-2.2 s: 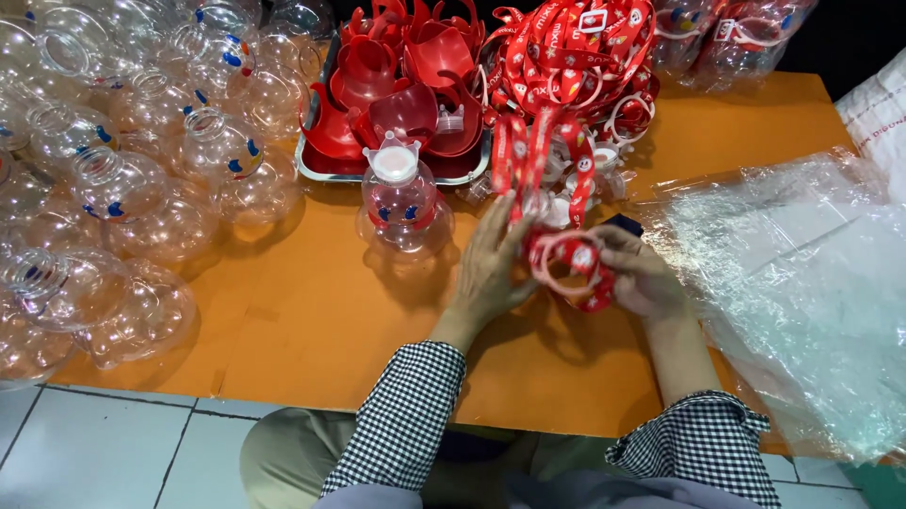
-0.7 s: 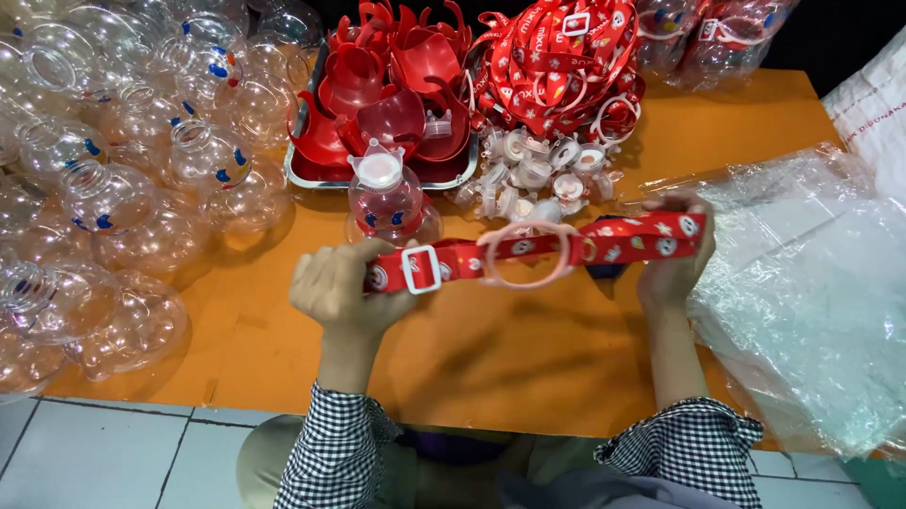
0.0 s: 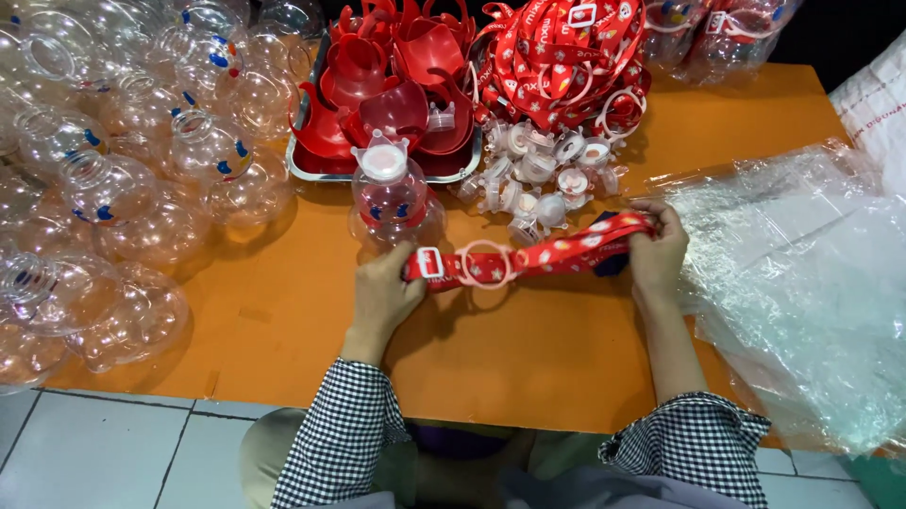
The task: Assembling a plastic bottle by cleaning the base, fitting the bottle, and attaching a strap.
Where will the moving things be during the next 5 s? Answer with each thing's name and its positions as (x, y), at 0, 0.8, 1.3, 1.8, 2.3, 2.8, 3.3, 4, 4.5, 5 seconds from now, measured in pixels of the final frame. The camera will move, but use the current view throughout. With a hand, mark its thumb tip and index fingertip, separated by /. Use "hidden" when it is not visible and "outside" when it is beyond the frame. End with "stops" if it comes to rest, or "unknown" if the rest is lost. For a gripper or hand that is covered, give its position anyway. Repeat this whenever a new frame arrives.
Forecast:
red printed strap with pink ring: (524, 257) (521, 266) (513, 264) (504, 271) (515, 265) (496, 272) (496, 285) (498, 287) (492, 290) (496, 283)
left hand: (420, 272)/(416, 257) (472, 311)/(469, 264) (485, 305)/(481, 256) (440, 277)/(440, 243) (420, 270)/(411, 246) (410, 270)/(391, 247) (475, 289)/(473, 252) (484, 292)/(480, 260) (480, 289)/(477, 260) (478, 284)/(472, 256)
right hand: (622, 214)/(634, 204) (533, 290)/(515, 253) (548, 251)/(542, 239) (562, 256)/(550, 236) (611, 244)/(604, 219) (566, 271)/(563, 233) (486, 308)/(515, 244) (516, 305)/(497, 270) (533, 290)/(516, 277) (512, 301)/(507, 257)

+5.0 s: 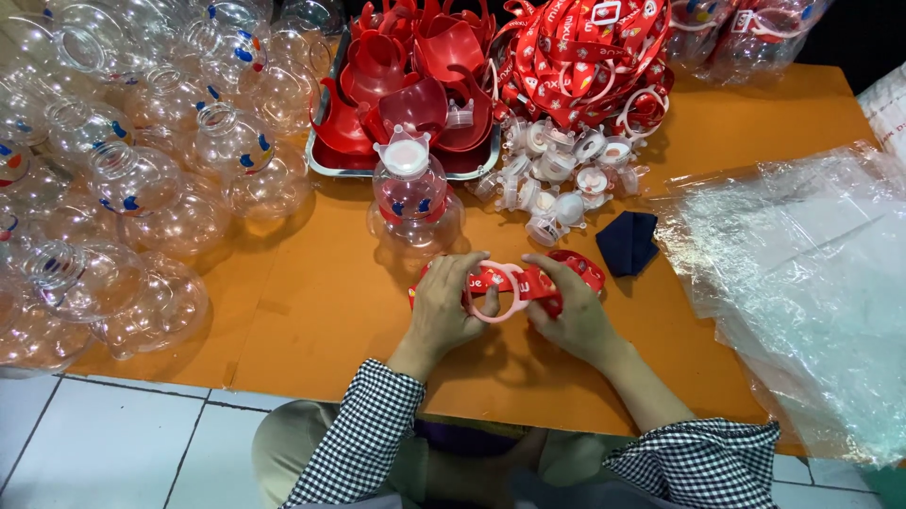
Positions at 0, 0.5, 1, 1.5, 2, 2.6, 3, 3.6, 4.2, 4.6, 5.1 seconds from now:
red printed strap with pink ring: (512, 283) (549, 264) (550, 258) (549, 255) (529, 261) (513, 270) (519, 275) (523, 275) (525, 274) (516, 279) (526, 263)
left hand: (495, 283)/(489, 255) (428, 256)/(410, 236) (413, 246)/(403, 240) (421, 260)/(422, 257) (398, 258)/(406, 255) (382, 264)/(398, 260) (401, 263)/(410, 264) (401, 262)/(408, 261) (404, 261)/(411, 263) (398, 261)/(408, 261) (384, 261)/(397, 263)
right hand: (527, 301)/(524, 256) (671, 232)/(673, 219) (693, 228)/(685, 217) (678, 230)/(659, 240) (645, 239)/(661, 218) (625, 240)/(640, 230) (638, 245)/(645, 241) (631, 244)/(638, 225) (635, 242)/(646, 237) (625, 259)/(624, 246) (672, 237)/(662, 206)

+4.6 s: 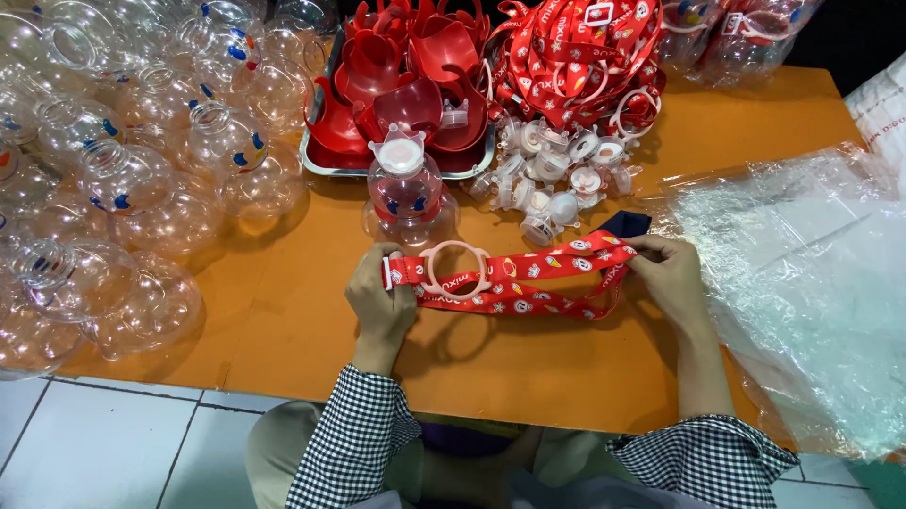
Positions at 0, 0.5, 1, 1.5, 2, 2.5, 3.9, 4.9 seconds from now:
red printed strap with pink ring: (512, 277) (523, 261) (503, 267) (507, 281) (530, 278) (506, 277) (511, 258) (523, 263)
left hand: (396, 259)/(405, 259) (381, 259)/(394, 261) (368, 258)/(383, 267) (401, 258)/(409, 271) (419, 268)/(448, 253) (403, 260)/(419, 253) (385, 236)/(385, 236) (420, 261)/(414, 266)
right hand: (620, 257)/(619, 244) (666, 235)/(657, 205) (637, 247)/(648, 218) (606, 252)/(624, 220) (456, 309)/(455, 250) (493, 273)/(487, 245) (617, 228)/(605, 224) (621, 233)/(610, 212)

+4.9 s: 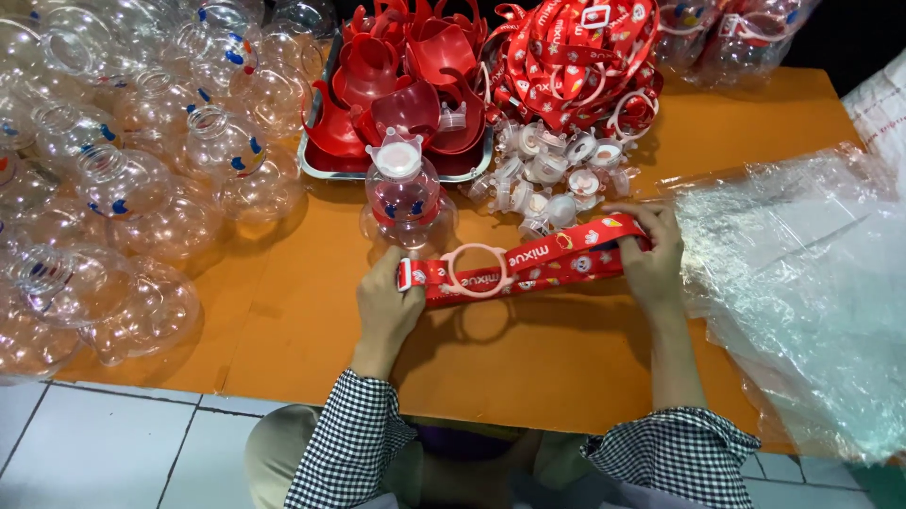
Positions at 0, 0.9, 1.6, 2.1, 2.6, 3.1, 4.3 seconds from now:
red printed strap with pink ring: (521, 264) (512, 285) (518, 279) (515, 275) (514, 270) (512, 288) (511, 285)
left hand: (418, 263)/(412, 268) (476, 330)/(480, 278) (493, 309)/(484, 288) (481, 295)/(456, 284) (463, 287)/(434, 280) (458, 294)/(435, 287) (417, 259)/(406, 250)
right hand: (618, 234)/(607, 213) (619, 266)/(597, 236) (589, 265)/(570, 255) (572, 259)/(569, 245) (637, 255)/(625, 224) (596, 278)/(598, 220) (620, 259)/(606, 249)

